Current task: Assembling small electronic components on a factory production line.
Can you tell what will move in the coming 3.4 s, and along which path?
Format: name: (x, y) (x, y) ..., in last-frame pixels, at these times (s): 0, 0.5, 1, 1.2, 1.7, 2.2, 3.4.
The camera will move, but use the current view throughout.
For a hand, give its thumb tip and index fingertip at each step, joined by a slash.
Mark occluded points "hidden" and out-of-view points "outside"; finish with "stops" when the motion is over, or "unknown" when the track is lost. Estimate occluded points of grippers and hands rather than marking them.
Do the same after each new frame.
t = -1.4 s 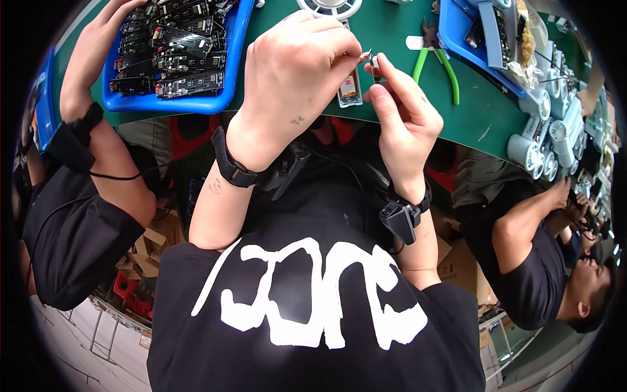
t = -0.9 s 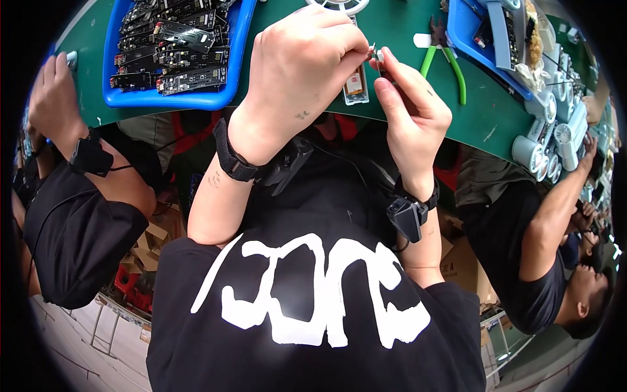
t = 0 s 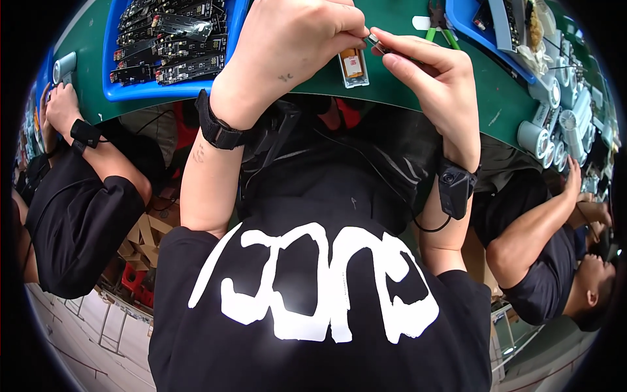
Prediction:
small black circuit board: (384, 49) (378, 30) (384, 12) (377, 14) (371, 38) (375, 34) (348, 25)
left hand: (366, 38)/(372, 29) (353, 32)/(347, 3) (347, 19)/(343, 10) (342, 13)/(338, 4) (340, 33)/(344, 16) (316, 30)/(340, 6) (317, 46)/(331, 22)
right hand: (386, 60)/(373, 33) (388, 41)/(378, 15) (385, 21)/outside (377, 25)/(375, 6) (364, 37)/(367, 14) (361, 35)/(366, 11) (343, 31)/(364, 2)

